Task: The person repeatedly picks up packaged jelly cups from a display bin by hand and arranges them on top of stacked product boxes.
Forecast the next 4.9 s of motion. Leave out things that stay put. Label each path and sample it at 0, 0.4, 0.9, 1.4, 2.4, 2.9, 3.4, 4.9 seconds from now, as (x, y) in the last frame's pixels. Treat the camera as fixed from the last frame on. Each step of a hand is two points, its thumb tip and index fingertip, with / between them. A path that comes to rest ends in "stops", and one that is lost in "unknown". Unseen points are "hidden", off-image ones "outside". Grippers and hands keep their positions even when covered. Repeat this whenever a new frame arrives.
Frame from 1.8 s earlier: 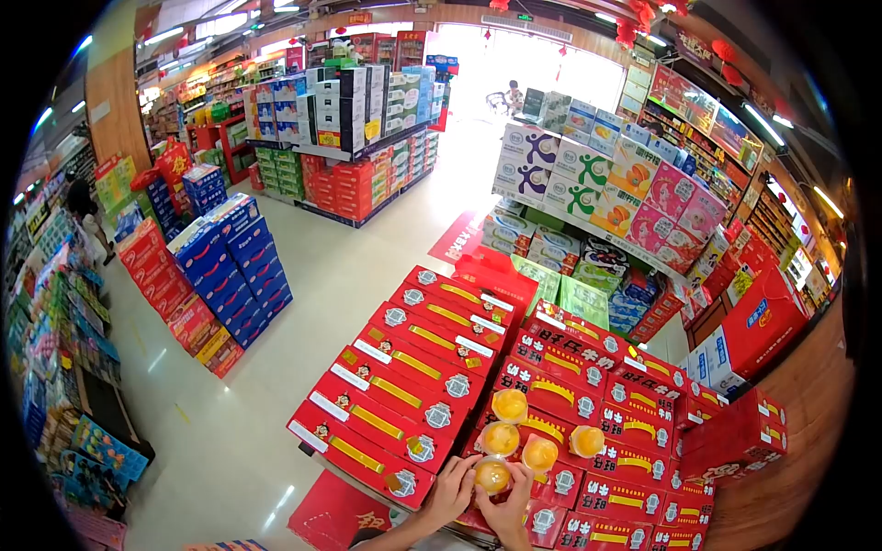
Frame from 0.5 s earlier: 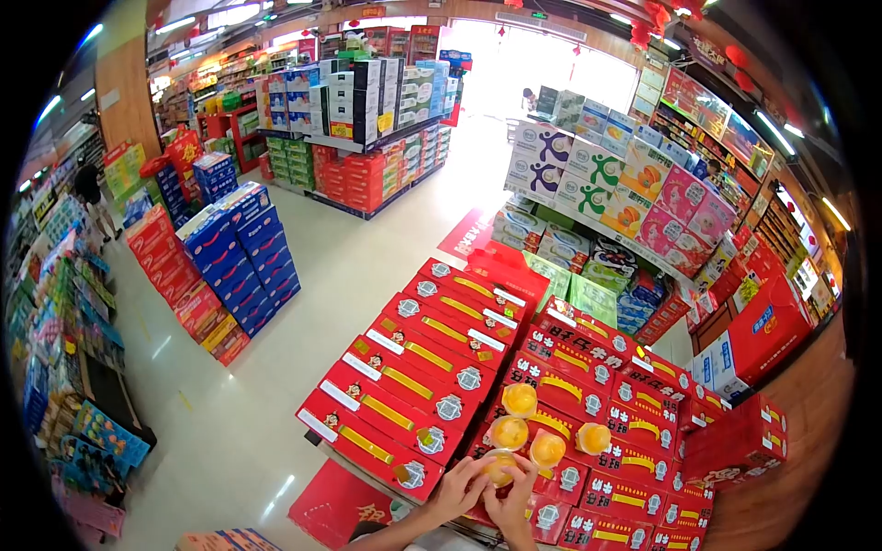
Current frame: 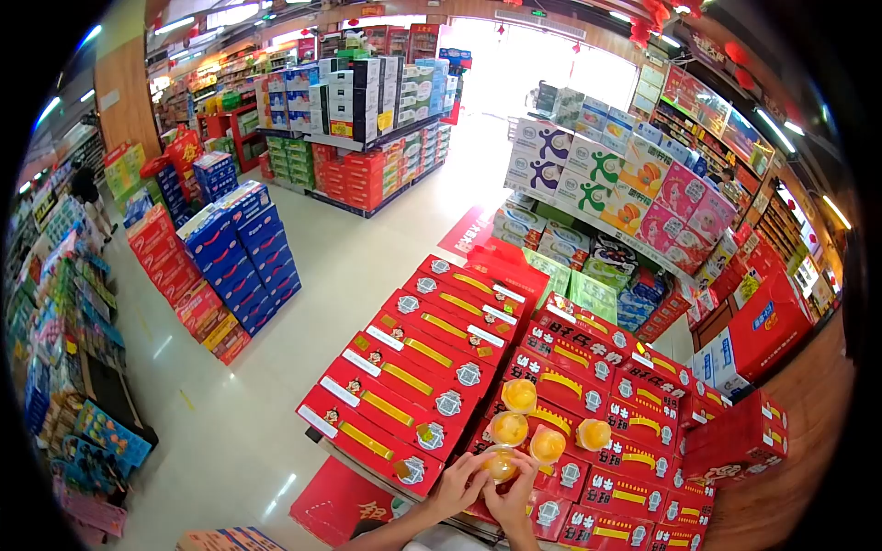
left hand: (488, 472)/(492, 452) (487, 471)/(491, 452) outside outside/(430, 499) (272, 527)/outside outside outside unknown
right hand: (485, 476)/(513, 460) (484, 476)/(513, 460) (486, 474)/(515, 459) (485, 477)/(515, 459) outside unknown

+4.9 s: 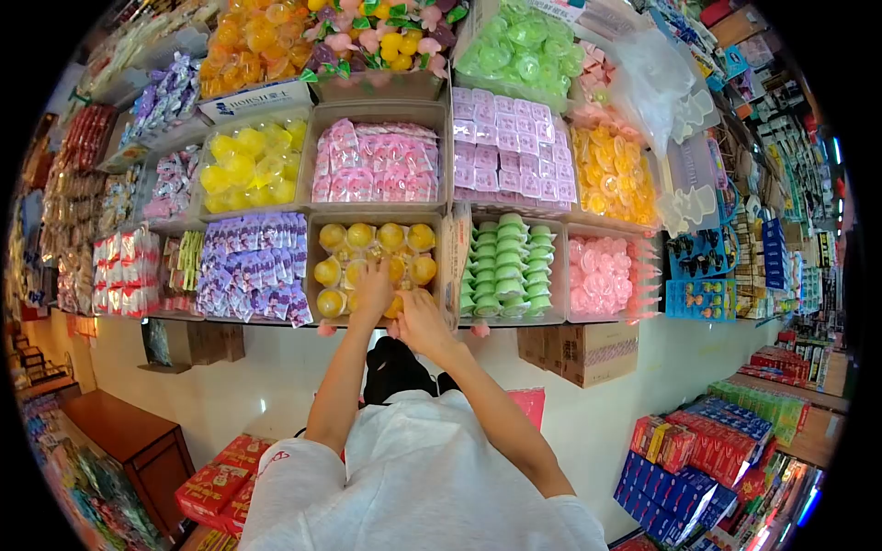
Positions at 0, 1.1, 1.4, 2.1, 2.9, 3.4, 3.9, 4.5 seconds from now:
orange jelly cup: (391, 303) (521, 347) (579, 409) (592, 499) (571, 524) outside outside outside
left hand: (388, 284)/(387, 255) (509, 351)/(510, 323) (562, 419)/(570, 398) (581, 506)/(601, 488) (554, 525)/(577, 510) outside/(556, 548) outside outside
right hand: (401, 317)/(401, 294) (514, 373)/(545, 351) (560, 426)/(597, 417) (573, 500)/(599, 503) (556, 531)/(576, 534) outside outside outside

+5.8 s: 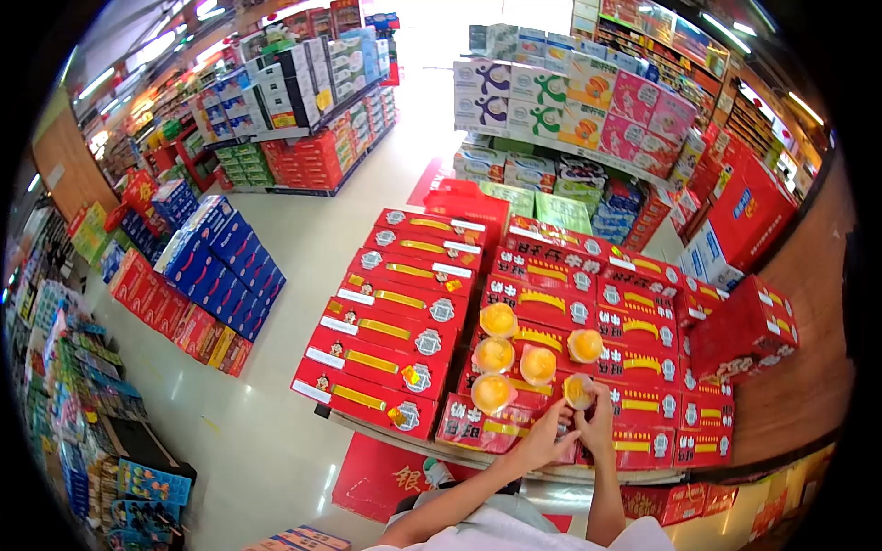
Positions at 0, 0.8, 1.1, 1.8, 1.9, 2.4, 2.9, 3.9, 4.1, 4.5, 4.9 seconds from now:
left hand: (577, 434)/(568, 397) (572, 435)/(573, 411) (572, 434)/(572, 410) (505, 453)/(500, 435) (495, 463)/(489, 447) (440, 529)/(427, 514) outside outside outside outside outside
right hand: (581, 410)/(588, 389) (568, 409)/(593, 385) (566, 411)/(592, 380) (597, 409)/(621, 384) (597, 412)/(618, 389) (562, 463)/(573, 449) outside outside unknown

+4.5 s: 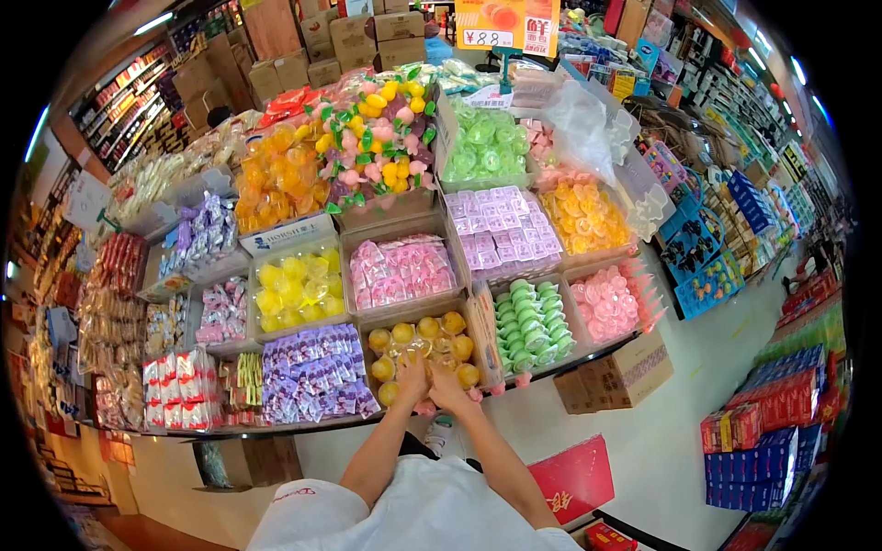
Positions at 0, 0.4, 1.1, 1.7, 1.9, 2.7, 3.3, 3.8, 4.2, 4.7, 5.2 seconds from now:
orange jelly cup: hidden (425, 388) (564, 477) (588, 529) (590, 533) outside outside outside outside hidden hidden
left hand: (426, 376)/(418, 348) (428, 372)/(421, 350) (558, 484)/(564, 464) (574, 532)/(596, 513) (577, 536)/(597, 519) outside outside outside outside unknown
right hand: (431, 379)/(428, 362) (438, 389)/(439, 372) (550, 487)/(580, 476) (576, 532)/(602, 533) (577, 539)/(604, 540) outside outside outside outside unknown

